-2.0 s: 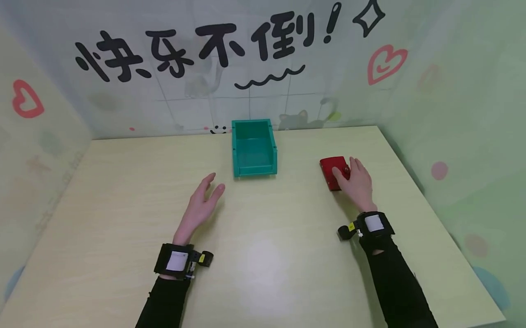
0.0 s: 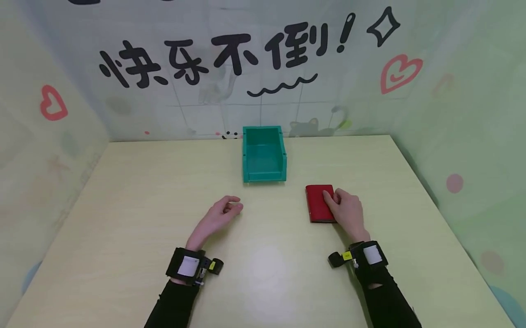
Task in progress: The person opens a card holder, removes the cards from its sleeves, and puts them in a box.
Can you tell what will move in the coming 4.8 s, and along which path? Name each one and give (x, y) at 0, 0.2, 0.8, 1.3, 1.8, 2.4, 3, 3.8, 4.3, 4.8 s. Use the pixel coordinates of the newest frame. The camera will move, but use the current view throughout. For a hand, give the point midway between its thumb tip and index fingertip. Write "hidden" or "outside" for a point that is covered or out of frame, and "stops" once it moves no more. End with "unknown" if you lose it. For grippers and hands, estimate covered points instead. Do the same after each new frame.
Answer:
red card holder: (321, 203) (309, 208) (276, 222) (271, 226) (272, 226) stops
left hand: (238, 201) (242, 205) (261, 223) (260, 228) (260, 228) (260, 229) (260, 229) (261, 229) (265, 222) (282, 227)
right hand: (323, 198) (312, 203) (281, 217) (275, 221) (277, 221) (279, 221) (280, 225) (286, 222) (289, 217) (290, 218)

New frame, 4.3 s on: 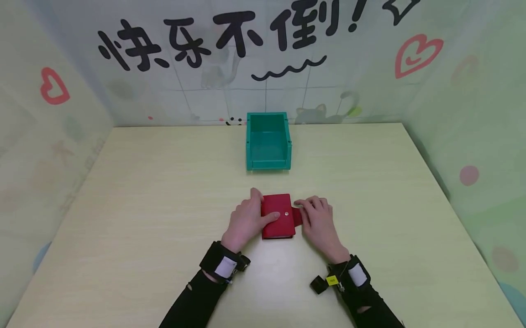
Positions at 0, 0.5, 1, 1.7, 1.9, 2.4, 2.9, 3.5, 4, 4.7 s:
red card holder: (277, 216) (279, 215) (276, 218) (266, 217) (265, 217) (269, 217) stops
left hand: (268, 210) (285, 216) (275, 194) (252, 199) (250, 202) (257, 206) (258, 212) (251, 206) (254, 208) (266, 217)
right hand: (293, 206) (293, 207) (289, 205) (278, 202) (275, 202) (279, 201) (274, 209) (271, 209) (280, 204) (280, 199)

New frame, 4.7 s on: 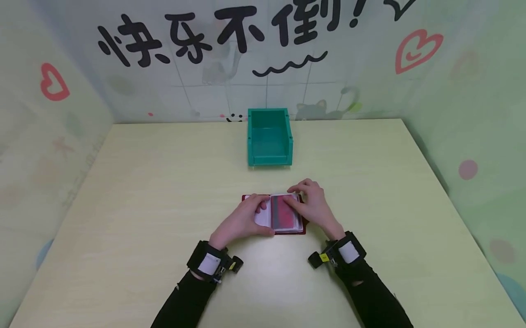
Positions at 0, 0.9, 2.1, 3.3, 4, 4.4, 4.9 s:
red VIP card: (284, 212) (281, 212) (257, 214) (260, 213) (262, 213) (270, 212) (282, 199)
left hand: (268, 212) (268, 213) (248, 214) stops
right hand: (282, 194) (283, 190) (263, 208) (266, 212) (268, 210) (275, 208) (282, 196)

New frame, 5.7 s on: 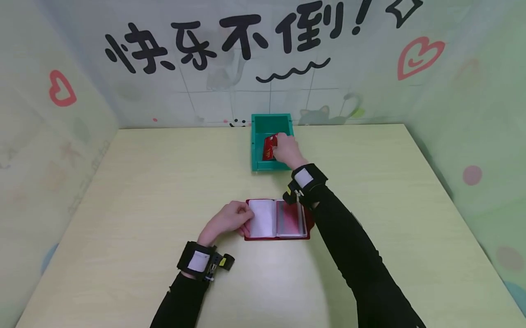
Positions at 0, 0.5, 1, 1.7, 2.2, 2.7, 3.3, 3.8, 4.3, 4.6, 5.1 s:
red VIP card: (289, 219) (289, 219) (289, 219) (289, 219) (286, 216) (274, 212) (260, 218) stops
left hand: (250, 217) (250, 217) (250, 217) (283, 216) (283, 212) (274, 205) (247, 203) (245, 205) stops
right hand: (271, 146) (268, 151) (268, 150) (292, 198) (292, 202) (288, 206) (269, 210) (265, 214) (268, 211) stops

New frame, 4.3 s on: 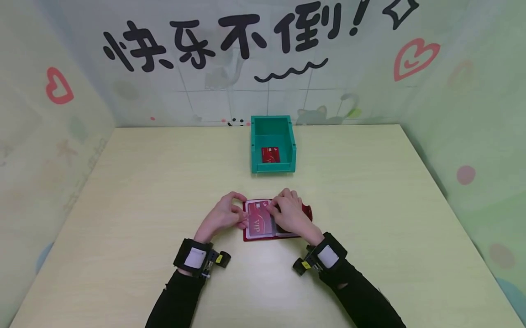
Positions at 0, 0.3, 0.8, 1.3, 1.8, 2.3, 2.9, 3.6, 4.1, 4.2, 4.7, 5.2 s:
red VIP card: (260, 219) (260, 218) (261, 218) (260, 218) (261, 219) (264, 219) (283, 209) (273, 149) (270, 153) (271, 154) stops
left hand: (244, 206) (245, 207) (245, 206) (244, 207) (245, 207) (245, 207) (248, 213) (253, 217) (253, 217) (253, 217) (253, 217) (264, 214)
right hand: (265, 209) (266, 207) (267, 208) (267, 209) (268, 211) (270, 212) (282, 200) (272, 139) (268, 152) (268, 153) (265, 150) (276, 175)

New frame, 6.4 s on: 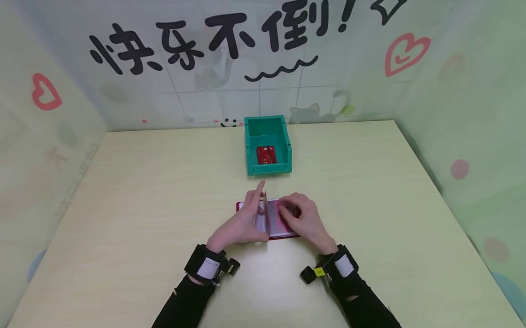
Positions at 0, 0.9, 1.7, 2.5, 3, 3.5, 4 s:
red VIP card: (265, 212) (256, 219) (258, 219) (267, 219) (279, 212) (279, 157) (266, 153)
left hand: (265, 206) (244, 208) stops
right hand: (274, 204) (261, 211) (263, 216) (271, 213) (281, 205) (280, 149) (266, 143)

